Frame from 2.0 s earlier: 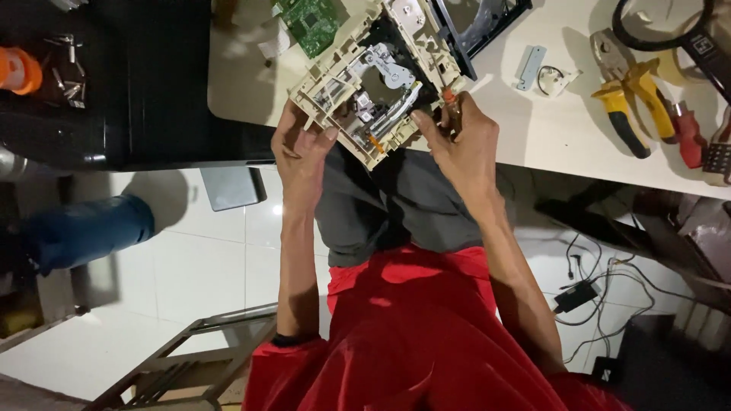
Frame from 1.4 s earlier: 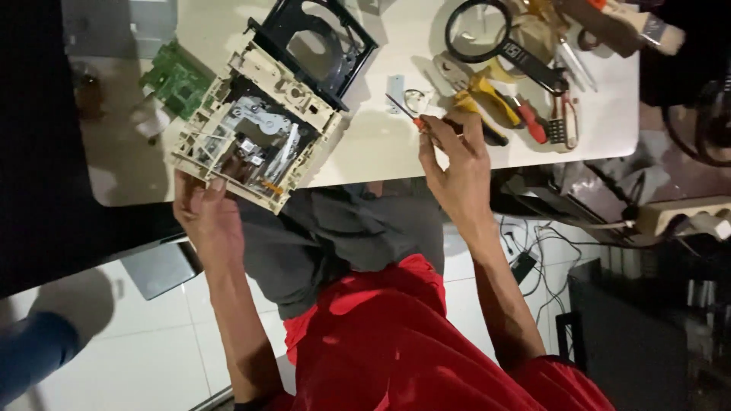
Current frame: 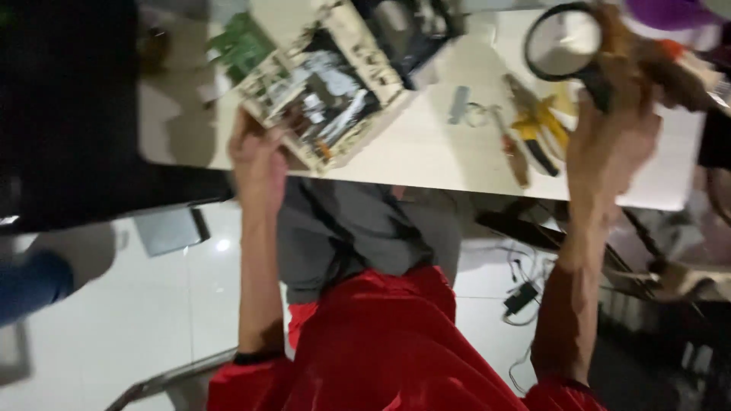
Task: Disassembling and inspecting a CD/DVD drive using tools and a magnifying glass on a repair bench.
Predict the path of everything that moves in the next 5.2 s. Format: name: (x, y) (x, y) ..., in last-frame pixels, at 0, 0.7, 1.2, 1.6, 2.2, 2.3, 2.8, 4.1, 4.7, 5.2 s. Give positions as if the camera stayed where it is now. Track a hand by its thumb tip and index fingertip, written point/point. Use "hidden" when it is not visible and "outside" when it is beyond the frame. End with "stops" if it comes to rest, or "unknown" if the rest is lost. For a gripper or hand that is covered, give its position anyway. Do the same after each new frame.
beige CD/DVD drive chassis with black tray: (329, 86) (336, 81) (332, 81) (332, 83) (331, 80) (333, 79) (335, 78) (334, 74) (340, 88) (345, 78)
black magnifying glass: (580, 63) (339, 168) (347, 186) (348, 185) (343, 185) (344, 185) (341, 186) (354, 172) (562, 104) (577, 105)
left hand: (280, 135)/(256, 97) (284, 134)/(260, 98) (291, 134)/(259, 96) (288, 138)/(269, 100) (287, 134)/(274, 101) (287, 133)/(273, 96) (287, 130)/(276, 102) (285, 124)/(256, 90) (289, 135)/(276, 92) (292, 127)/(275, 92)
right hand: (582, 99)/(610, 70) (362, 175)/(371, 148) (375, 168)/(382, 167) (370, 190)/(384, 170) (367, 185)/(382, 169) (368, 186)/(383, 169) (367, 189)/(383, 171) (379, 182)/(395, 161) (555, 139)/(580, 117) (570, 134)/(601, 114)

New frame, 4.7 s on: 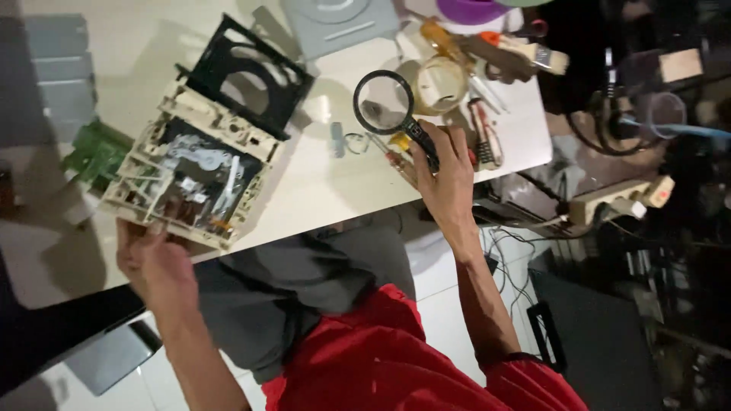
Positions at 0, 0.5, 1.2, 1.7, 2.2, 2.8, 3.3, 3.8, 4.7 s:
beige CD/DVD drive chassis with black tray: (203, 166) (206, 154) (204, 153) (205, 145) (214, 141) (210, 142) (207, 145) stops
black magnifying glass: (402, 119) (413, 116) stops
left hand: (162, 231)/(133, 194) (165, 221)/(134, 193) (164, 219)/(129, 188) (162, 217)/(128, 193) (169, 211)/(141, 172) (167, 210)/(139, 172) (157, 217)/(126, 202) (166, 222)/(134, 188) (160, 220)/(136, 186)
right hand: (412, 148)/(422, 124) (421, 141)/(438, 116) (482, 127)/(492, 104) (498, 95)/(513, 74) (558, 6)/(570, 8) outside outside (493, 54)/(502, 47) (515, 81)/(517, 84)

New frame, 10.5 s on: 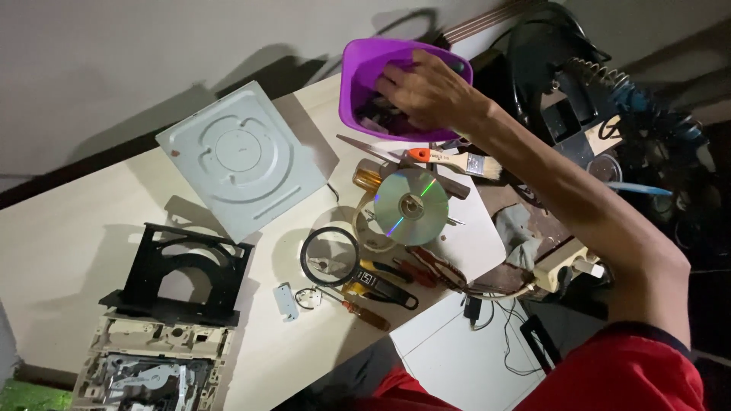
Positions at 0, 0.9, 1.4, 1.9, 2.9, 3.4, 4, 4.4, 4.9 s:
beige CD/DVD drive chassis with black tray: (158, 360) (129, 377) outside outside stops
purple plastic tub: (402, 91) hidden hidden (378, 301) (294, 402) (297, 402) (296, 393) (294, 388) (295, 371)
pliers with green and yellow handles: hidden hidden hidden (376, 309) (297, 397) (304, 377) (339, 343) (337, 325) (344, 312)

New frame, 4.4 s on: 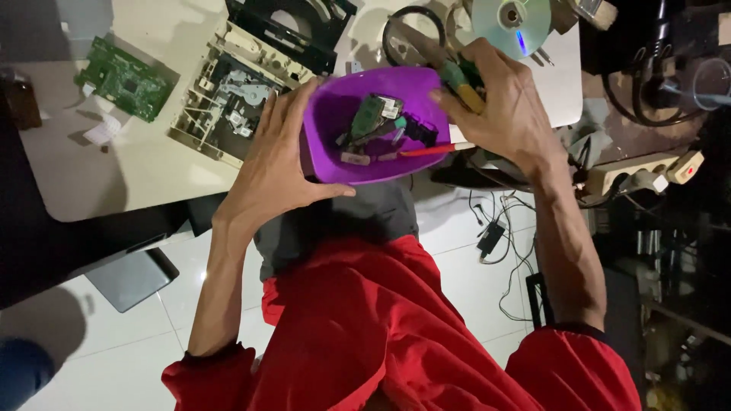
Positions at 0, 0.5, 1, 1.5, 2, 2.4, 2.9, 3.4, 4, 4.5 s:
purple plastic tub: (377, 126) (383, 118) (398, 120) (399, 125) (394, 126) (386, 129) (389, 132) (387, 132) (375, 138) (449, 114)
pliers with green and yellow handles: (448, 69) (460, 57) (462, 62) (453, 67) (449, 65) (448, 61) (449, 62) (408, 108) (398, 111) (460, 94)
thin metal pin tool: hidden hidden hidden hidden hidden hidden hidden (313, 144) (344, 156) (259, 167)
left hand: (354, 196)/(319, 78) (369, 129)/(385, 102) (366, 145)/(366, 126) (383, 103)/(381, 110) (393, 102)/(394, 107) (391, 94)/(408, 96) (391, 118)/(394, 108) (331, 132)/(330, 125) (346, 147)/(341, 139) (232, 144)/(232, 149)
right hand: (439, 94)/(461, 69) (443, 97)/(461, 64) (446, 96)/(462, 60) (447, 97)/(462, 68) (446, 96)/(460, 62) (444, 96)/(451, 62) (445, 94)/(454, 62) (411, 122)/(417, 86) (390, 196)/(392, 156) (469, 161)/(464, 160)

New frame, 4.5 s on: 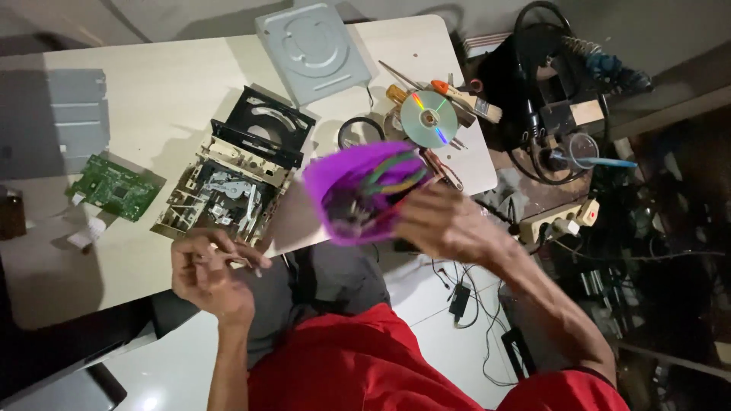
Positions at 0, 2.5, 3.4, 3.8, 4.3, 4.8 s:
beige CD/DVD drive chassis with black tray: (231, 188) (231, 188) (220, 216) (214, 212) (211, 206) (204, 211)
purple plastic tub: (368, 192) (343, 101) (343, 101) (343, 101) (343, 101) hidden
thin metal pin tool: (238, 260) (292, 221) (221, 211) (224, 206) (224, 204) (223, 219)
left hand: (215, 245)/(214, 249) outside (179, 249)/(159, 247) (171, 249)/(154, 241) (167, 250)/(142, 235) (168, 257)/(123, 238)
right hand: (403, 225)/(399, 226) (302, 230)/(302, 222) (232, 205)/(225, 200) (240, 202)/(238, 200) (238, 202)/(236, 200) (241, 218)/(242, 210)

